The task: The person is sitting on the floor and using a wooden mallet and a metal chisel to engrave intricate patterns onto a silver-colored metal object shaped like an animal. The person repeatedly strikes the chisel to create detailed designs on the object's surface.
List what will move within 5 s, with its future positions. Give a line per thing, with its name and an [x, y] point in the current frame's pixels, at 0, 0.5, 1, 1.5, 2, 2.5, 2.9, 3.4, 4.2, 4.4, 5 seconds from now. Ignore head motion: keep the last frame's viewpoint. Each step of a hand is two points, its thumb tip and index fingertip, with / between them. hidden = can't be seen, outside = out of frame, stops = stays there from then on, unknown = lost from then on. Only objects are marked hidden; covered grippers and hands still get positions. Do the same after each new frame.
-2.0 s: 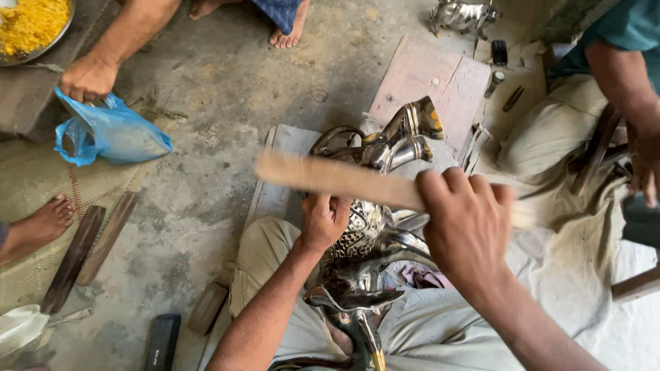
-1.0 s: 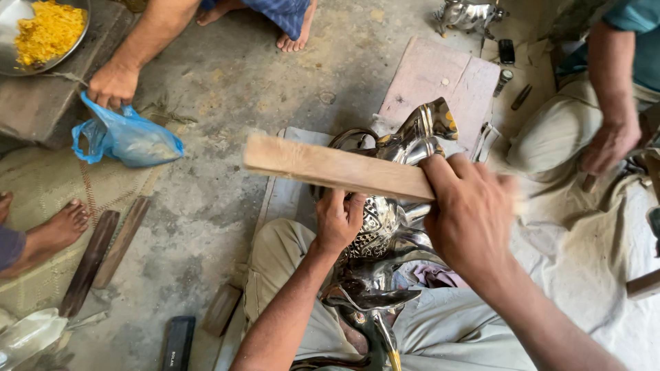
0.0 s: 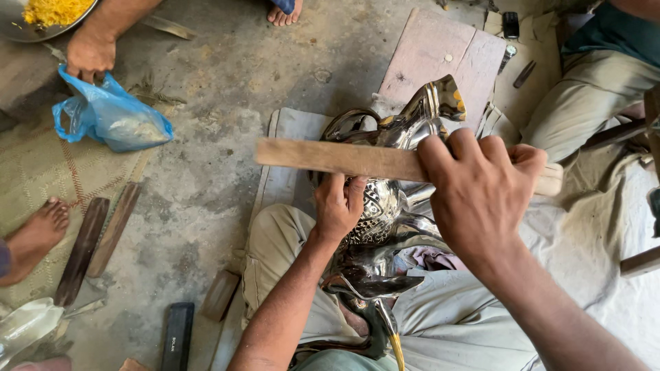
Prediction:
long wooden mallet stick: [402, 165] [378, 155] [375, 149] [383, 165] [435, 129] [386, 174] [375, 143] [385, 101] [402, 151] [401, 151] [410, 157]
left hand: [362, 176]/[357, 164] [361, 175]/[355, 160] [361, 174]/[354, 168] [359, 175]/[355, 164] [351, 172]/[343, 160] [356, 179]/[347, 177] [352, 172]/[349, 162] [353, 172]/[350, 163] [359, 170]/[356, 169] [358, 172]/[354, 170] [358, 169]/[356, 164]
right hand: [444, 169]/[432, 153] [434, 177]/[429, 157] [434, 178]/[432, 157] [452, 184]/[443, 164] [443, 194]/[469, 173] [425, 182]/[417, 154] [427, 159]/[420, 144] [418, 154]/[417, 130] [436, 148]/[426, 138] [441, 149]/[431, 137] [453, 157]/[436, 139]

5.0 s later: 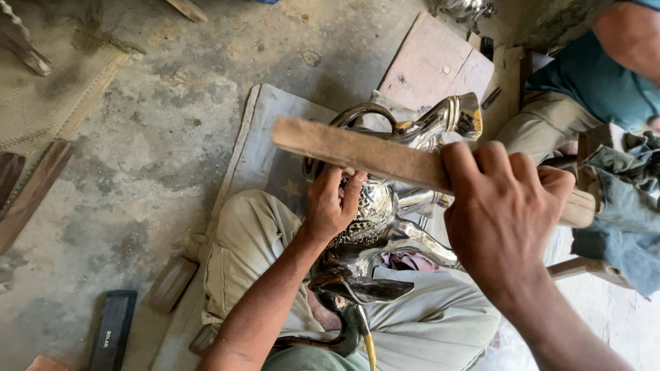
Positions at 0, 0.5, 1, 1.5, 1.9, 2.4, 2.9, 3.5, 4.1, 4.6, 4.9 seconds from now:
long wooden mallet stick: [425, 170] [423, 182] [423, 167] [387, 189] [376, 166] [369, 130] [387, 115] [405, 153] [392, 141] [398, 146] [410, 156]
left hand: [362, 171]/[359, 165] [359, 173]/[356, 158] [350, 171]/[347, 168] [346, 183]/[340, 179] [348, 173]/[345, 159] [352, 170]/[347, 160] [351, 168]/[347, 157] [352, 168]/[350, 159] [350, 167]/[346, 160] [349, 169]/[348, 167] [350, 169]/[349, 170]
right hand: [467, 177]/[455, 157] [464, 190]/[457, 174] [458, 210]/[471, 174] [445, 203]/[438, 169] [441, 184]/[434, 150] [442, 164]/[430, 141] [447, 153]/[442, 142] [439, 149]/[436, 139] [460, 159]/[450, 144] [465, 172]/[460, 151] [464, 171]/[460, 153]

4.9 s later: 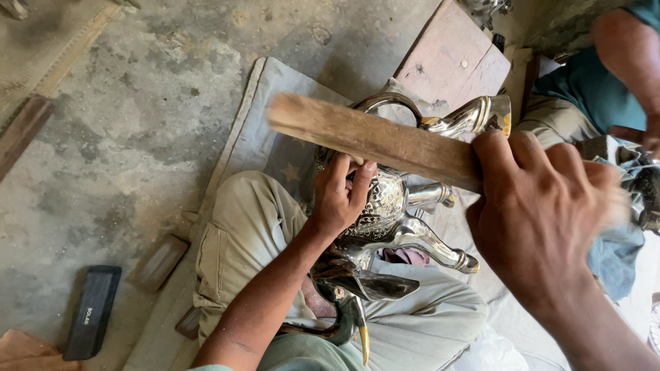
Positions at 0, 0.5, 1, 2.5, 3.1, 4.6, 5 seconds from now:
long wooden mallet stick: [438, 158] [425, 154] [417, 157] [377, 133] [414, 147] [408, 167] [432, 154]
small metal chisel: [357, 162] [321, 157] [350, 171] [346, 159] [348, 161] hidden [339, 156]
left hand: [370, 163]/[367, 163] [333, 158]/[328, 152] [364, 169]/[358, 162] [359, 163]/[356, 156] [362, 161]/[360, 158] [358, 165]/[359, 156] [350, 160]/[346, 150]
right hand: [493, 179]/[492, 160] [479, 187]/[494, 160] [472, 188]/[480, 153] [450, 152]/[438, 128] [462, 141]/[455, 133] [475, 177]/[477, 173] [457, 199]/[497, 184]

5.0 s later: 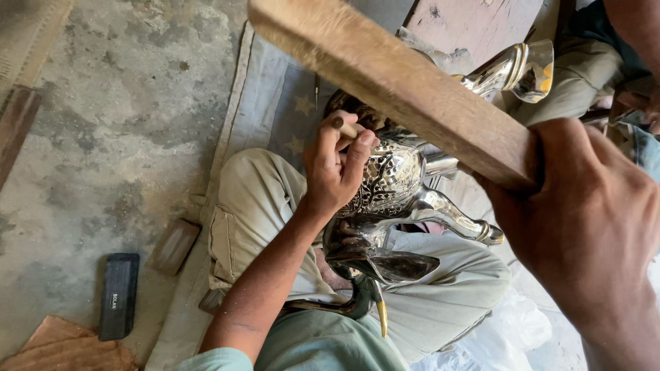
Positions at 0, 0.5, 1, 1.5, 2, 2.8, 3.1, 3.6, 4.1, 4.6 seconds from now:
long wooden mallet stick: [459, 122] [391, 112] [403, 108] [375, 107] [396, 108] [536, 258] [519, 247] [532, 233] [559, 121] [519, 101]
small metal chisel: [351, 131] [351, 139] [353, 134] [350, 135] [347, 135] [246, 207] [318, 177] [406, 138] stops
left hand: [363, 134]/[358, 122] [363, 135]/[360, 121] [366, 134]/[365, 134] [365, 133]/[364, 127] [362, 133]/[362, 132] [260, 205]/[246, 190] [333, 182]/[320, 162] [423, 154]/[410, 131] stops
right hand: [489, 172]/[539, 154] [463, 120]/[489, 109] [478, 113]/[502, 108] [482, 117]/[498, 110] [478, 117]/[502, 114] [483, 270]/[482, 277] [478, 269]/[477, 274] [482, 266]/[495, 272] [547, 158]/[586, 129] [567, 143]/[581, 118]

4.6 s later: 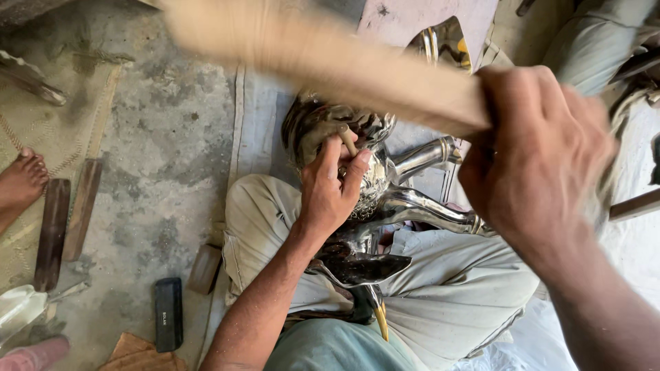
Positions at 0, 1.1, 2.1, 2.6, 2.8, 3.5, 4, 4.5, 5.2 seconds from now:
long wooden mallet stick: [412, 88] [422, 102] [546, 169] [474, 155] [492, 138] [448, 171] [462, 165] [438, 154] [561, 251]
small metal chisel: [350, 143] [350, 148] [392, 149] [393, 150] [379, 153] [351, 150] [371, 160] [371, 154] [213, 193]
left hand: [366, 152]/[355, 139] [365, 155]/[355, 142] [396, 169]/[395, 143] [397, 171]/[393, 147] [388, 172]/[376, 158] [372, 160]/[363, 155] [382, 166]/[373, 152] [381, 163]/[372, 149] [230, 191]/[218, 187]
right hand: [477, 118]/[477, 89] [487, 135]/[484, 109] [497, 221]/[532, 210] [504, 194]/[512, 190] [518, 195]/[524, 178] [505, 211]/[516, 197] [496, 175]/[510, 163] [485, 175]/[492, 168] [505, 279]/[518, 277]

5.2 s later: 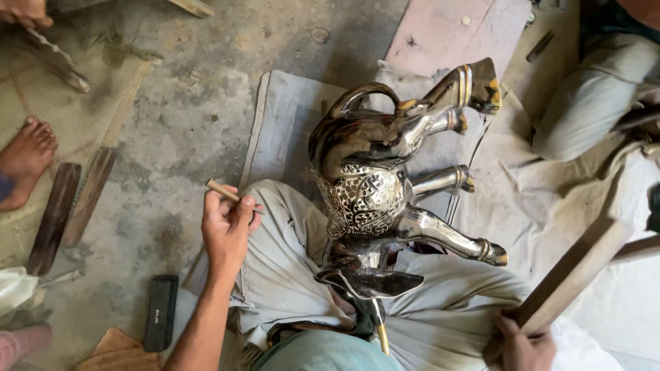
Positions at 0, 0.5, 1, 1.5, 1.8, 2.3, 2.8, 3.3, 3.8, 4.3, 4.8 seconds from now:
long wooden mallet stick: [557, 289] [556, 277] [600, 245] [499, 163] [508, 165] [510, 159] [590, 111] [572, 119] [505, 146] [497, 147] [483, 168]
small metal chisel: [232, 197] [272, 187] [341, 165] [359, 163] [361, 160] [364, 156] [367, 152] [369, 150] [366, 151] hidden hidden
left hand: [248, 196]/[237, 191] [283, 188]/[270, 171] [357, 166]/[347, 153] [369, 172]/[364, 151] [369, 171]/[365, 151] [374, 166]/[376, 145] [375, 166]/[368, 137] [371, 165]/[375, 142] [371, 166]/[372, 143] [365, 166]/[371, 139] [356, 154]/[363, 134]
right hand: [501, 311]/[514, 310] [500, 305]/[512, 305] [519, 259]/[569, 242] [525, 175]/[528, 156] [532, 171]/[534, 155] [529, 161]/[524, 139] [508, 146]/[519, 140] [503, 142]/[518, 132] [534, 148]/[528, 142] [518, 144]/[514, 135] [515, 198]/[517, 174]

